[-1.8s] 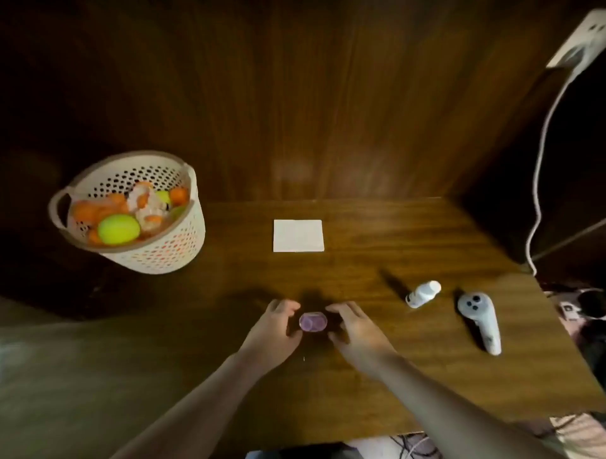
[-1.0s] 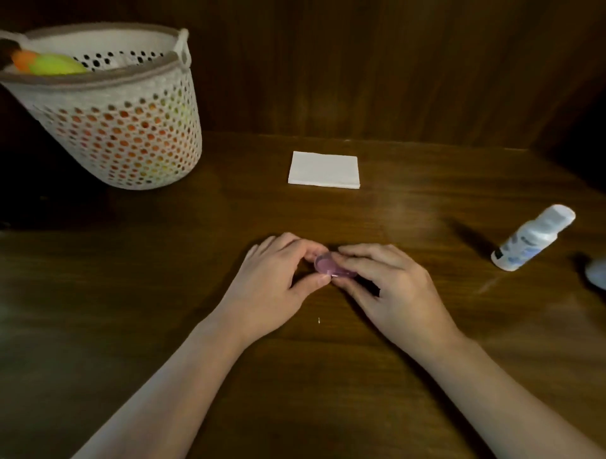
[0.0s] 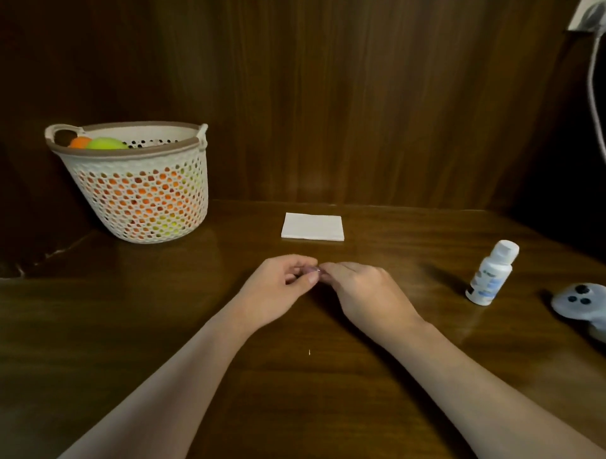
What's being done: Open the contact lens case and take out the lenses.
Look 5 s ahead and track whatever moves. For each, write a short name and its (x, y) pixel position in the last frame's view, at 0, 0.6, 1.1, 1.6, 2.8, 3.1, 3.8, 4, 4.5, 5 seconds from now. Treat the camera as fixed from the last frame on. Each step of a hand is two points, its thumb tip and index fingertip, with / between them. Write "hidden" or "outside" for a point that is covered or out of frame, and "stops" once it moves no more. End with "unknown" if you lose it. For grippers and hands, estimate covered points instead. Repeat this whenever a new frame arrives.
clear hinged outer case: (316, 272) (317, 274) (331, 287) (329, 284) (329, 284) (330, 286) (327, 278) (327, 277) (323, 275) (272, 261)
clear two-well contact lens case: hidden hidden (332, 295) (329, 293) (328, 292) (355, 255) (360, 280) stops
pink lens case cap: hidden hidden (340, 295) (336, 291) (334, 292) (360, 259) (365, 281) stops
pink lens case cap: hidden hidden (324, 291) (321, 289) (319, 288) (349, 248) (353, 273) stops
left hand: (314, 273)/(316, 255) (313, 277)/(320, 258) (325, 299)/(324, 248) (322, 299)/(319, 246) (323, 301)/(318, 246) (324, 302)/(321, 247) (317, 286)/(321, 262) (315, 281)/(318, 265) (313, 280)/(314, 267) (271, 264)/(265, 241)
right hand: (326, 279)/(315, 265) (326, 277)/(318, 259) (342, 258)/(338, 255) (334, 300)/(336, 288) (332, 302)/(336, 287) (352, 257)/(354, 252) (326, 293)/(327, 256) (326, 290)/(323, 269) (323, 285)/(321, 269) (339, 276)/(361, 251)

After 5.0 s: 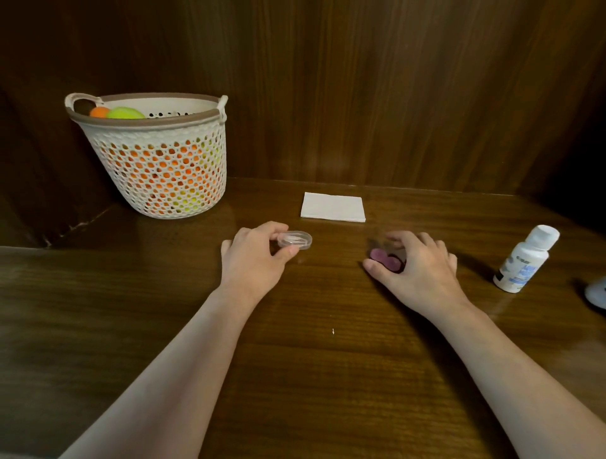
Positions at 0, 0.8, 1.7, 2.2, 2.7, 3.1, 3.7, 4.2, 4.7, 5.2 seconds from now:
clear two-well contact lens case: (385, 261) (366, 320) stops
pink lens case cap: (392, 263) (374, 315) (374, 319) (373, 320) (373, 320) (373, 321) (374, 320) (375, 320) (374, 317) (404, 293)
pink lens case cap: (379, 256) (356, 318) (352, 313) stops
left hand: (293, 243)/(286, 221) (358, 301)/(359, 286) (357, 311)/(362, 295) (354, 312)/(367, 301) (354, 312)/(363, 296) stops
right hand: (361, 257)/(383, 234) (360, 326)/(357, 293) (363, 323)/(365, 315) (367, 328)/(363, 312) (366, 325)/(366, 291) (362, 321)/(367, 280) (365, 326)/(368, 282) (365, 324)/(368, 283) (365, 322)/(368, 287) (402, 284)/(400, 289)

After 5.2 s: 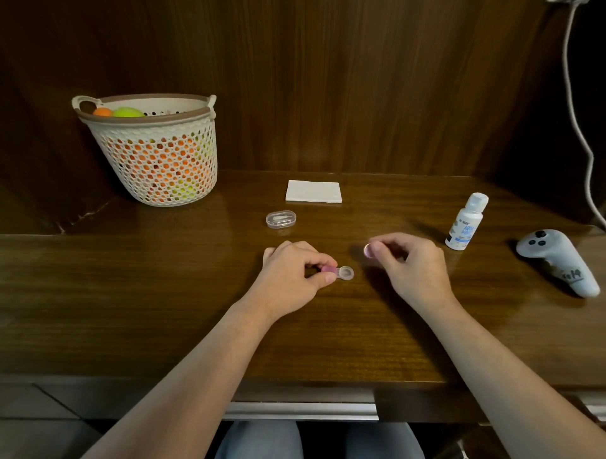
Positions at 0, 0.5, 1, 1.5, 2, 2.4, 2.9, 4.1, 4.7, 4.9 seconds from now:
right hand: (369, 245)/(367, 248) (370, 240)/(367, 234) (342, 270)/(338, 245) (341, 269)/(339, 249) (341, 269)/(338, 251) (342, 270)/(338, 250) (341, 271)/(338, 251) (341, 274)/(339, 256) stops

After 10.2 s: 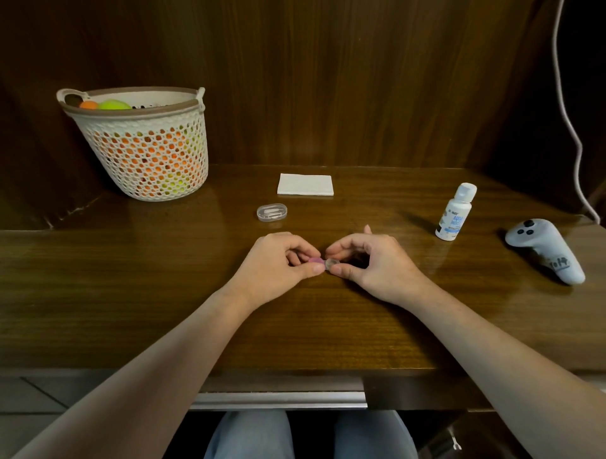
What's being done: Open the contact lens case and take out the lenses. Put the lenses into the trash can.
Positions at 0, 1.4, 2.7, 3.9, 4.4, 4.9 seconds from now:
clear two-well contact lens case: (325, 264) (324, 264) (324, 264) (323, 264) (275, 276) outside
pink lens case cap: (316, 260) (316, 260) hidden (296, 246) (287, 248) (287, 248)
left hand: (321, 265)/(321, 254) (321, 264)/(324, 239) (299, 235)/(300, 226) (293, 248)/(298, 234) (267, 292)/(262, 255) outside
right hand: (331, 266)/(328, 251) (331, 265)/(328, 251) (333, 266)/(328, 250) (333, 266)/(326, 247) (287, 276)/(277, 254) outside

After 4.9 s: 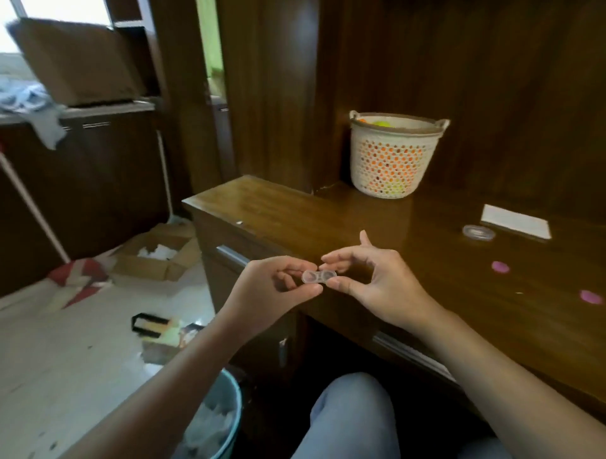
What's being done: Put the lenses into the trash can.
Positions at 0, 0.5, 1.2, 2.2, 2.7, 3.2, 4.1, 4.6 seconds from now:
clear two-well contact lens case: (319, 276) (192, 335) (177, 412) hidden hidden hidden (187, 389) (277, 277)
left hand: (318, 289)/(316, 269) (193, 344)/(190, 329) (181, 410)/(171, 422) (173, 404)/(183, 395) (173, 387)/(180, 381) (175, 385)/(178, 380) (187, 389)/(192, 378) (277, 282)/(276, 272)
right hand: (328, 280)/(322, 259) (200, 341)/(195, 317) (230, 349)/(222, 331) (243, 361)/(234, 345) (245, 356)/(236, 341) (245, 361)/(235, 346) (236, 334)/(248, 354) (320, 282)/(317, 254)

